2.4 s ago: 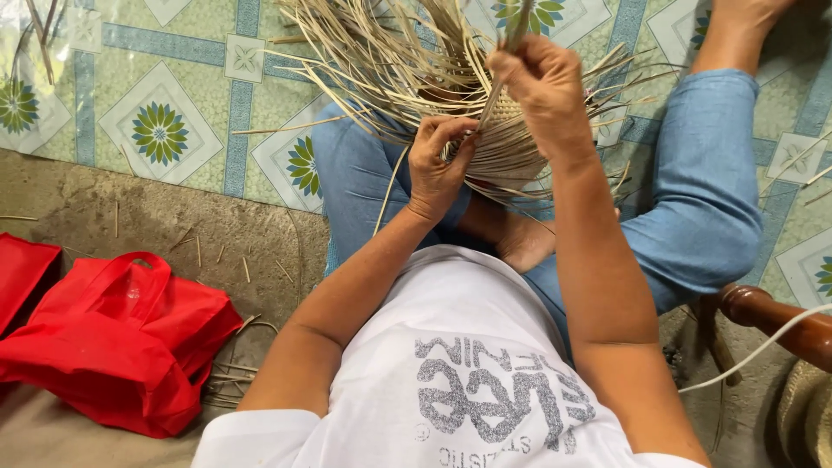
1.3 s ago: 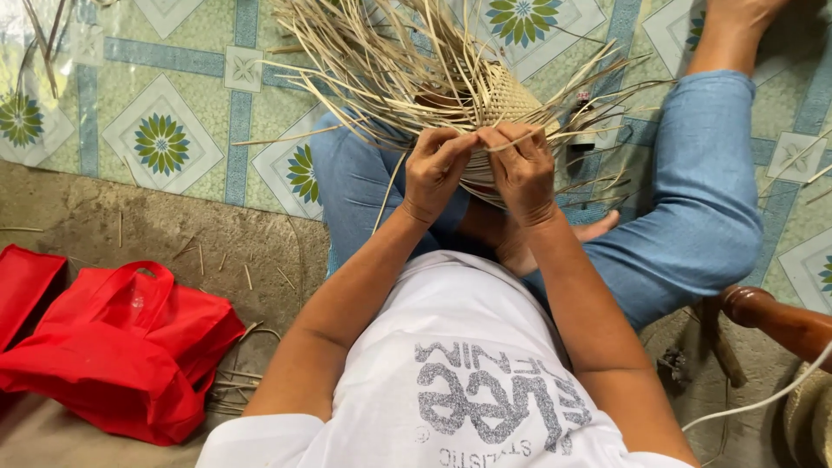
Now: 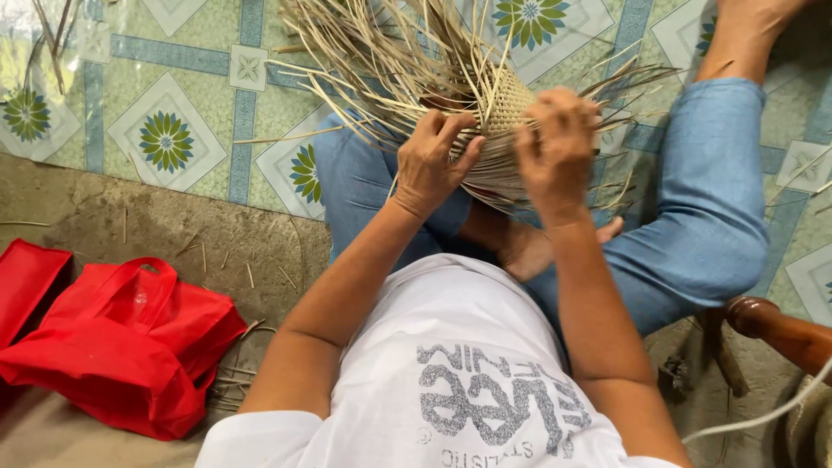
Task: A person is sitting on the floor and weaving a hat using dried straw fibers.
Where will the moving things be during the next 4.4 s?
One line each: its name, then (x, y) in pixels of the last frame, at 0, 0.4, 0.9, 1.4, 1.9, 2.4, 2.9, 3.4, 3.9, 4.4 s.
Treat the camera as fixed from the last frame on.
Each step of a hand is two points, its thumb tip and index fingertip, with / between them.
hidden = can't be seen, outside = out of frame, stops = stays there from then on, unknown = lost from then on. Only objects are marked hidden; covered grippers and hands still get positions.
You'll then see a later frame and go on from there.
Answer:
left hand: (477, 138)/(470, 119) (463, 108)/(444, 135) (436, 114)/(440, 112) (290, 70)/(294, 49) (480, 130)/(473, 117) (474, 130)/(480, 120) (476, 130)/(464, 116) (472, 136)/(477, 121) (469, 132)/(480, 126) (467, 142)/(483, 124)
right hand: (522, 119)/(525, 113) (487, 120)/(494, 112) (490, 120)/(495, 111) (491, 120)/(495, 110) (489, 117)/(495, 113) (482, 121)/(477, 116) (484, 96)/(484, 78) (547, 104)/(530, 123) (509, 131)/(500, 130) (536, 85)/(531, 32)

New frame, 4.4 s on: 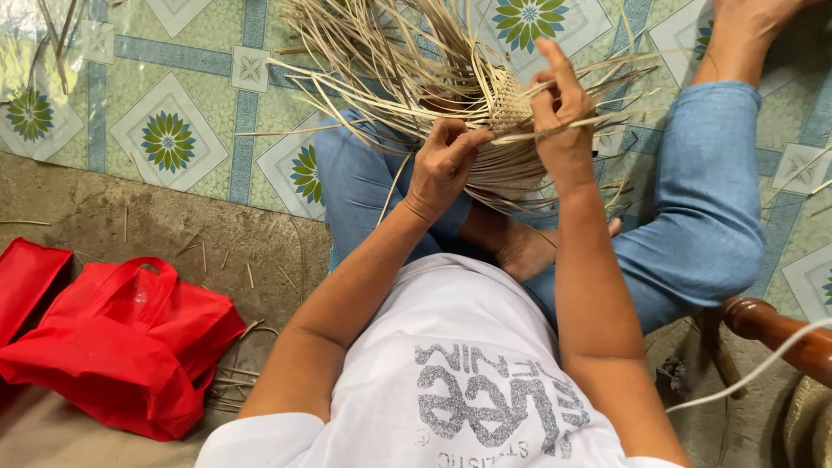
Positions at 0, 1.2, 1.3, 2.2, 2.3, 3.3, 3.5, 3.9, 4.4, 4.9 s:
partly woven straw hat with loose fibers: (484, 122) (490, 116) (492, 114) (496, 119) (498, 119) (502, 123) (501, 123) (497, 123) (499, 127) (506, 129)
left hand: (473, 150)/(490, 133) (487, 136)/(486, 128) (484, 143)/(487, 127) (493, 132)/(491, 114) (492, 133)/(489, 112) (494, 124)/(499, 120) (497, 138)/(498, 129) (490, 136)/(496, 119) (494, 132)/(492, 112) (496, 134)/(502, 127)
right hand: (544, 95)/(539, 42) (493, 145)/(494, 144) (493, 138)/(495, 136) (624, 99)/(618, 105) (629, 96)/(619, 91) (501, 137)/(498, 137) (507, 131)/(502, 127) (517, 123)/(514, 120) (614, 124)/(610, 126) (500, 134)/(500, 126)

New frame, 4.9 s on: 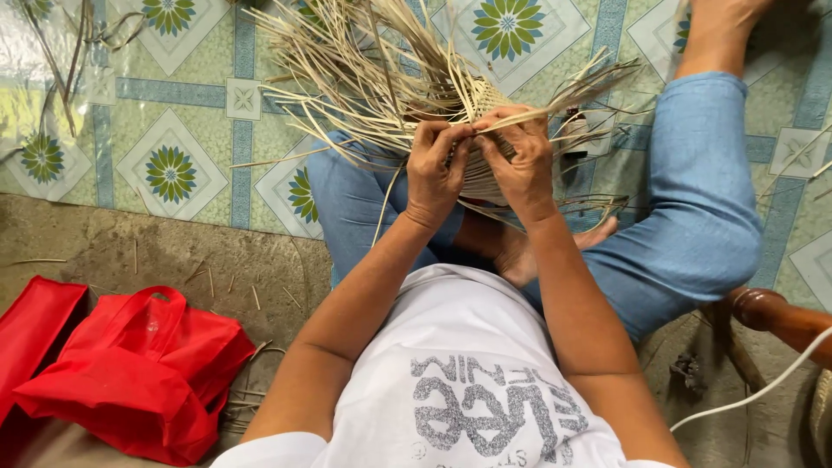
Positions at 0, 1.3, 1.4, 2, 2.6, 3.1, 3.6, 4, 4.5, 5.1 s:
left hand: (469, 136)/(473, 129) (469, 129)/(463, 113) (470, 128)/(466, 113) (472, 126)/(479, 121) (473, 125)/(473, 121) (471, 130)/(474, 115) (469, 124)/(464, 118) (471, 126)/(469, 110) (473, 119)/(475, 115) (475, 120)/(474, 113)
right hand: (474, 136)/(473, 128) (594, 107)/(591, 111) (584, 98)/(577, 88) (482, 126)/(482, 122) (485, 127)/(485, 126) (489, 116)/(484, 111) (540, 104)/(538, 110) (580, 95)/(577, 91) (480, 127)/(483, 128) (512, 100)/(516, 110)

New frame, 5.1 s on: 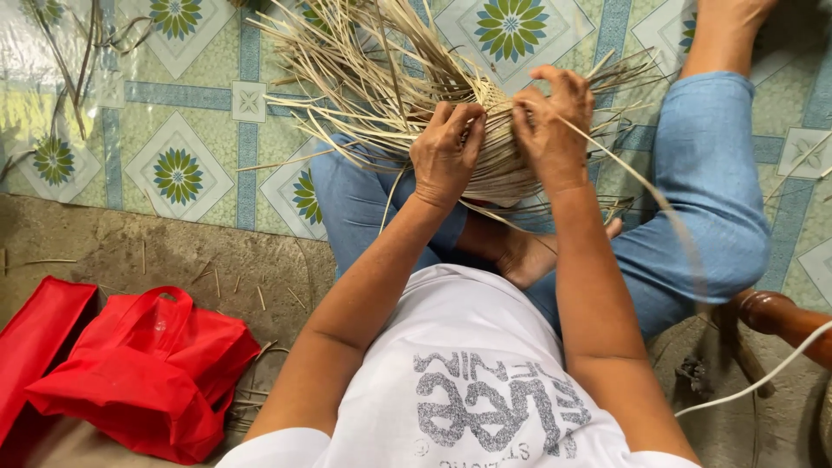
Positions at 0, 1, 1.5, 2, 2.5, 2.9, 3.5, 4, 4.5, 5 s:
partly woven straw hat with loose fibers: (484, 133) (485, 137) (480, 136) (481, 139) (469, 137) (464, 136) (461, 139) (462, 140) stops
left hand: (478, 120)/(478, 113) (464, 93)/(455, 127) (456, 108)/(451, 119) (462, 116)/(449, 133) (362, 90)/(348, 89) (320, 103)/(324, 101) (455, 161)/(449, 150) (457, 150)/(448, 149) (463, 151)/(455, 144) (459, 148)/(456, 143)
right hand: (515, 100)/(519, 110) (507, 108)/(498, 94) (525, 110)/(512, 102) (531, 118)/(521, 107) (528, 129)/(517, 114) (526, 133)/(515, 118) (524, 126)/(512, 115) (452, 126)/(463, 130) (458, 130)/(462, 133) (460, 169)/(460, 168)

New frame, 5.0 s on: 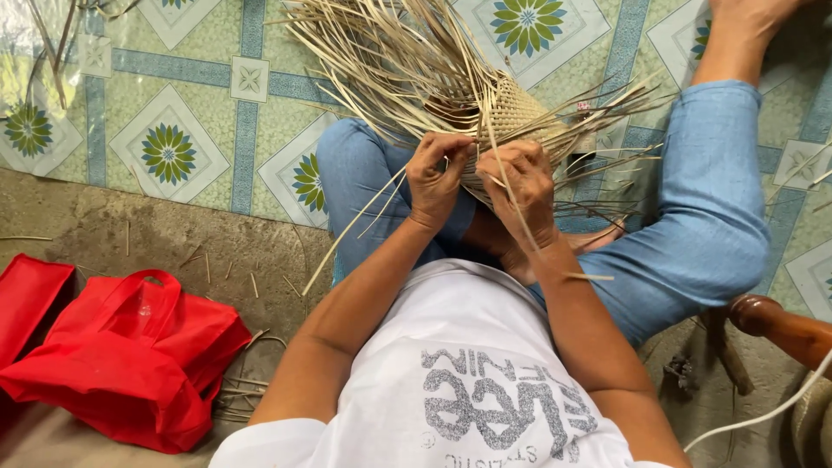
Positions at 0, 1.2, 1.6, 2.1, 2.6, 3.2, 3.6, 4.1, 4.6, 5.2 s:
left hand: (474, 145)/(472, 139) (482, 144)/(480, 125) (479, 140)/(477, 127) (478, 141)/(485, 134) (482, 142)/(480, 134) (484, 141)/(489, 134) (486, 136)/(486, 131) (484, 136)/(481, 118) (485, 143)/(483, 129) (485, 150)/(487, 138)
right hand: (473, 166)/(473, 165) (639, 116)/(634, 120) (515, 132)/(506, 130) (586, 81)/(578, 51) (490, 152)/(483, 145) (517, 133)/(514, 135) (611, 126)/(611, 127) (512, 133)/(500, 126) (495, 131)/(499, 124) (540, 113)/(531, 104)

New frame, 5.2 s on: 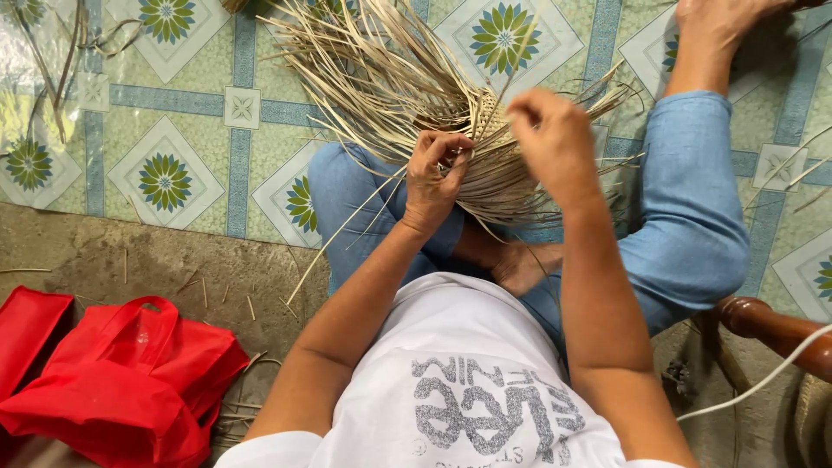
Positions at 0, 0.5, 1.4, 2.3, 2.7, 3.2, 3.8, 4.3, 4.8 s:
left hand: (467, 156)/(469, 144) (468, 138)/(465, 131) (471, 137)/(464, 131) (474, 145)/(479, 136) (475, 137)/(476, 126) (478, 133)/(473, 126) stops
right hand: (518, 118)/(509, 110) (480, 147)/(473, 140) (592, 134)/(592, 134) (481, 134)/(472, 128) (499, 113)/(505, 124) (613, 123)/(612, 125) (526, 122)/(515, 121) (481, 135)/(479, 132) (515, 116)/(513, 123)

